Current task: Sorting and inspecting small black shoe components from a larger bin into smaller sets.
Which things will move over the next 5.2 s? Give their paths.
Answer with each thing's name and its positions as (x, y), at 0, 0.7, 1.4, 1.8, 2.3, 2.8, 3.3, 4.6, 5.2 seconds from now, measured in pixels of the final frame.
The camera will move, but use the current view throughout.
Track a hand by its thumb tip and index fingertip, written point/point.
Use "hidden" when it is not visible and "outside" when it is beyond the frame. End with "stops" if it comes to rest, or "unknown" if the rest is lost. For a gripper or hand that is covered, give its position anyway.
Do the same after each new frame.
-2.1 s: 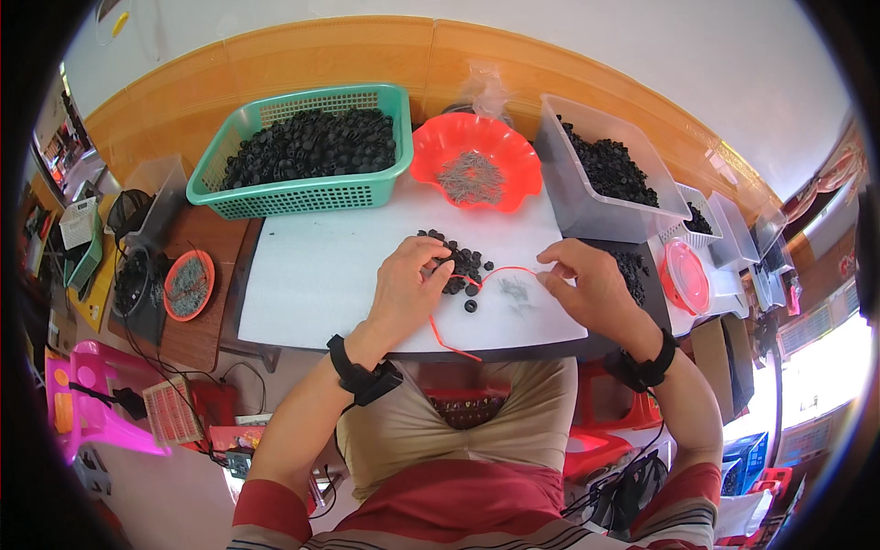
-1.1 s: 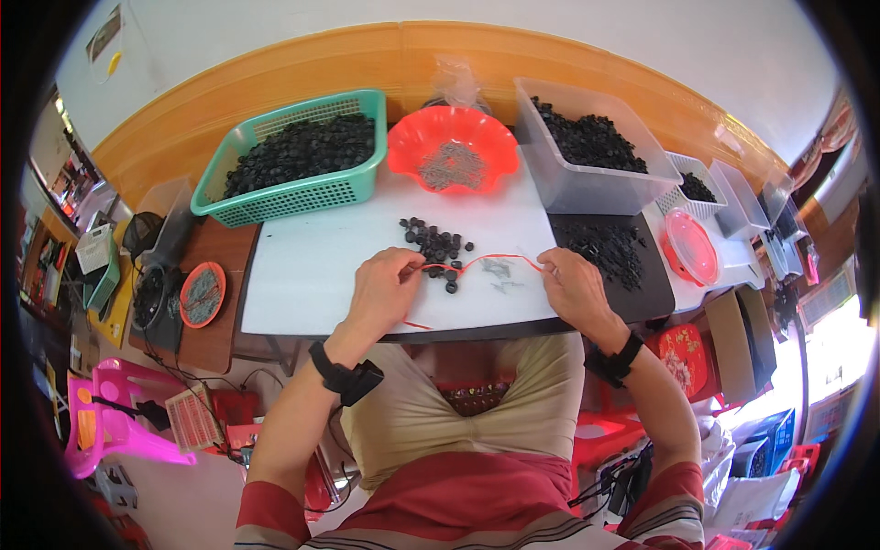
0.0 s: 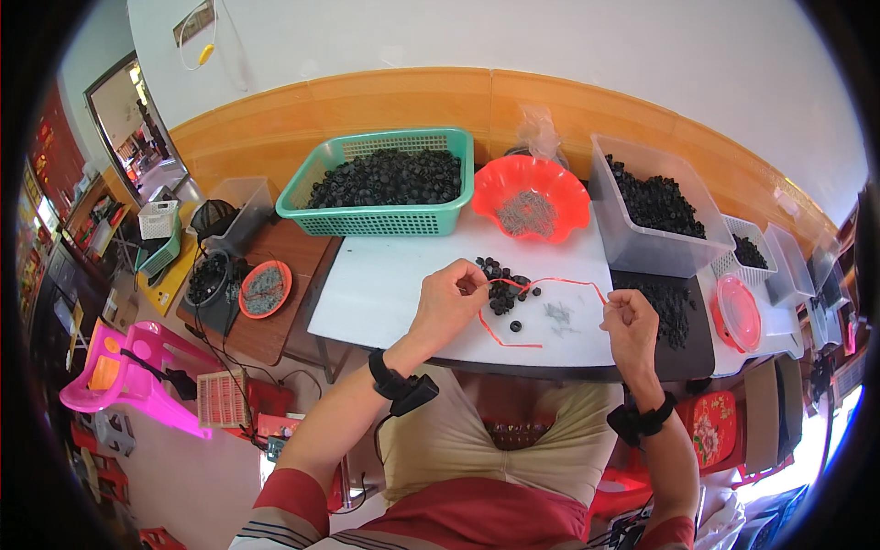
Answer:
red plastic string: (528, 286) (528, 266) (524, 298) (502, 339) (520, 381) (536, 341) (562, 327) (649, 180) (649, 180)
left hand: (483, 289)/(481, 286) (494, 288)/(495, 279) (503, 304)/(510, 311) (505, 301)/(507, 310) (538, 335)/(539, 339) (534, 348)/(535, 346) (521, 346)/(527, 337) (399, 233)/(400, 215) (405, 241)/(406, 223)
right hand: (608, 308)/(608, 300) (581, 326)/(573, 316) (539, 371)/(527, 358) (527, 388)/(518, 378) (542, 356)/(547, 323) (558, 345)/(560, 329) (592, 318)/(593, 304) (509, 177)/(506, 165) (415, 220)/(397, 186)

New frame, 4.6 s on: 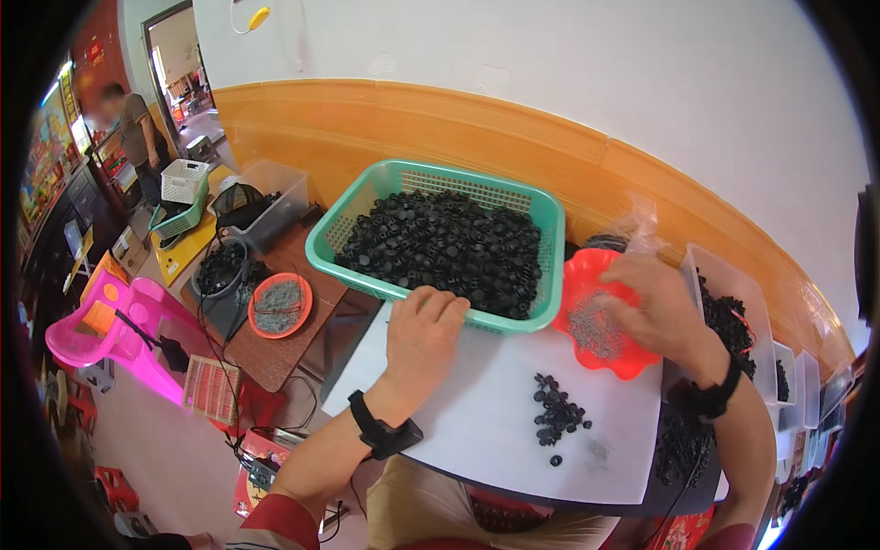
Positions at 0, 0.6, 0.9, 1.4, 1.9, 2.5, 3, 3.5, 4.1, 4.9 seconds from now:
green basket of black parts: (440, 247) (429, 247) (428, 248) (425, 246) (422, 248) (420, 251) (418, 252) (420, 253) (414, 247) (426, 245)
brown-framed eyeglasses: (279, 308) (279, 308) (279, 308) (279, 308) (279, 308) (279, 308) (279, 308) (279, 308) (291, 311) (264, 295)
left hand: (456, 320)/(462, 302) (460, 333)/(468, 315) (463, 330)/(468, 313) (463, 330)/(470, 313) (466, 333)/(474, 310) (470, 331)/(476, 306) (478, 329)/(479, 302) (303, 306)/(296, 293) (261, 301)/(257, 299) (242, 295)/(241, 297)
right hand: (608, 302)/(609, 283) (474, 298)/(462, 247) (483, 297)/(472, 249) (479, 285)/(476, 251) (440, 249)/(442, 211) (445, 263)/(442, 254) (453, 253)/(450, 230) (448, 234)/(459, 226) (447, 312)/(459, 297) (459, 330)/(452, 301)

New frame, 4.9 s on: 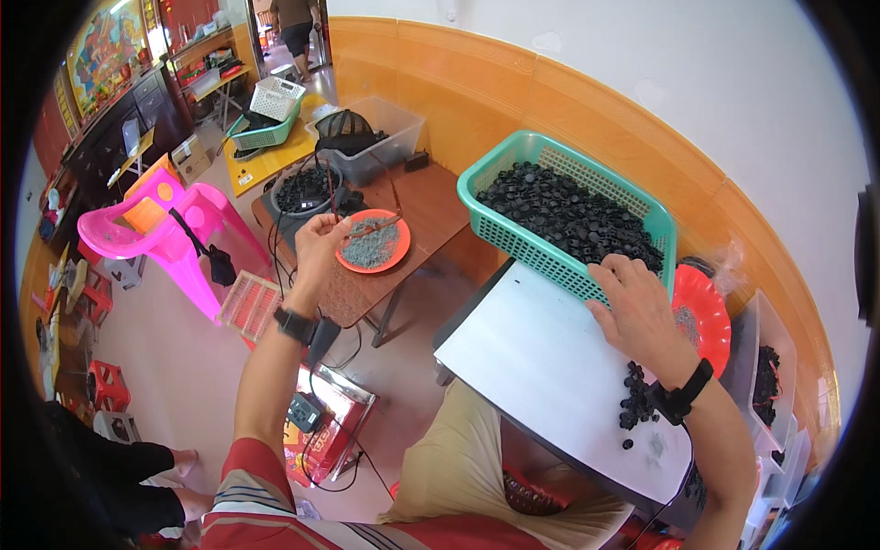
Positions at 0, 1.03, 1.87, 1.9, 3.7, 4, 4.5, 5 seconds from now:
brown-framed eyeglasses: (369, 225) (547, 484) outside outside hidden hidden hidden hidden
left hand: (348, 220)/(345, 221) (561, 517)/(574, 488) outside outside unknown
right hand: (594, 303)/(597, 275) (571, 494)/(582, 478) outside outside unknown

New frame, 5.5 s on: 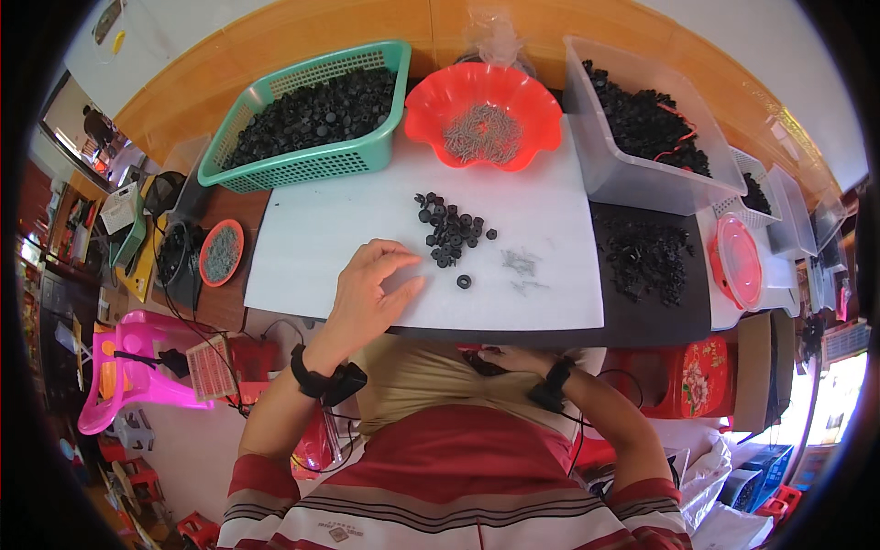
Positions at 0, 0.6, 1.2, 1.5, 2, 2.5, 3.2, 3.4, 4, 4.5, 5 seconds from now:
left hand: (419, 285)/(414, 259) (431, 251)/(429, 218) (446, 244)/(441, 215) (445, 250)/(441, 221) stops
right hand: (483, 358)/(486, 346) (518, 386)/(516, 369) (508, 287)/(511, 254) (509, 278)/(508, 259) (539, 259)/(541, 254) (539, 284)/(546, 234) (543, 250)/(542, 225) (511, 188)/(515, 164) (477, 156)/(464, 133) (481, 133)/(478, 125) (494, 129)/(490, 123)

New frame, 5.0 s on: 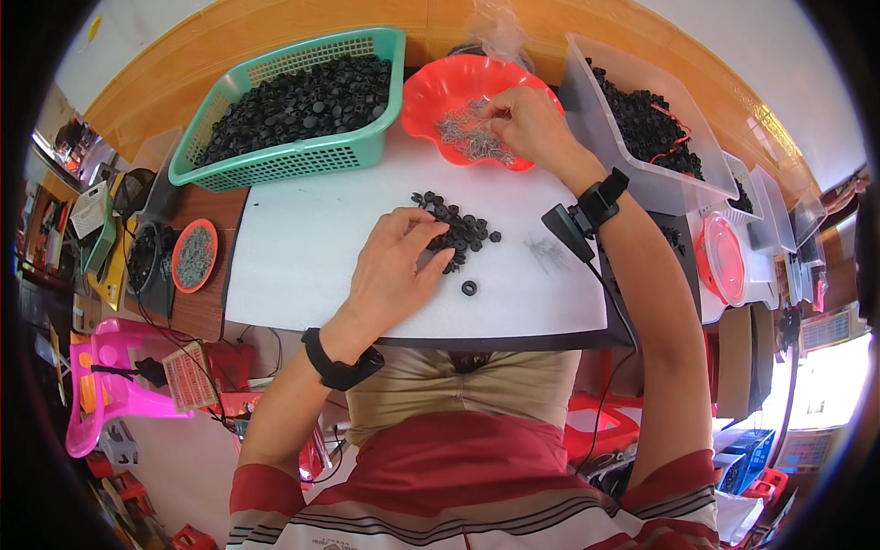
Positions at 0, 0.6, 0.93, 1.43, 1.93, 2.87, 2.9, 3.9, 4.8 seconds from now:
small round black cap: (495, 236) (495, 236) (495, 236) (502, 247) (474, 293) (489, 307) (489, 306) (530, 308) (526, 310)
small black plastic insert: hidden hidden hidden (442, 244) (476, 288) hidden hidden hidden hidden
small metal pin: (487, 120) (495, 126) hidden hidden hidden hidden hidden (535, 305) (530, 305)
left hand: (445, 257)/(442, 230) (445, 258)/(442, 232) (446, 257)/(443, 232) (443, 259)/(443, 234) (469, 303)/(473, 275) (490, 317)/(491, 301) (489, 318)/(491, 301) (527, 318)/(530, 302) (518, 315)/(522, 304)
right hand: (494, 126)/(489, 120) (503, 134)/(503, 127) (502, 244)/(499, 230) (505, 263)/(502, 241) (499, 365)/(493, 350) (552, 286)/(554, 282) (551, 285)/(554, 281) (537, 308)/(545, 296) (537, 320)/(534, 307)

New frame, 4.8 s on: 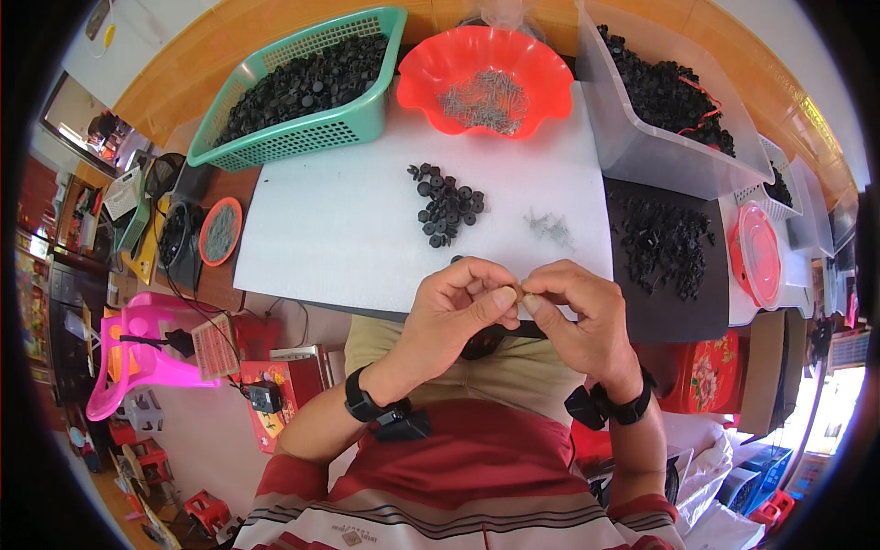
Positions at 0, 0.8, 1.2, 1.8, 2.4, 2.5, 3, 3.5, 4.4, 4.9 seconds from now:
small round black cap: (514, 290) (502, 292) (503, 294) (504, 295) (507, 313) (499, 316) (489, 322) (481, 311) (483, 299) (486, 299)
left hand: (505, 296)/(514, 284) (485, 296)/(503, 280) (486, 294)/(504, 278) (495, 303)/(506, 278) (496, 320)/(494, 308) (493, 324)/(489, 313) (482, 333)/(477, 319) (474, 320)/(480, 297) (462, 300)/(475, 279) (469, 301)/(479, 288)
right hand: (529, 303)/(526, 288) (517, 300)/(514, 283) (522, 303)/(519, 289) (522, 302)/(517, 291) (524, 336)/(524, 303) (559, 368)/(572, 316) outside unknown

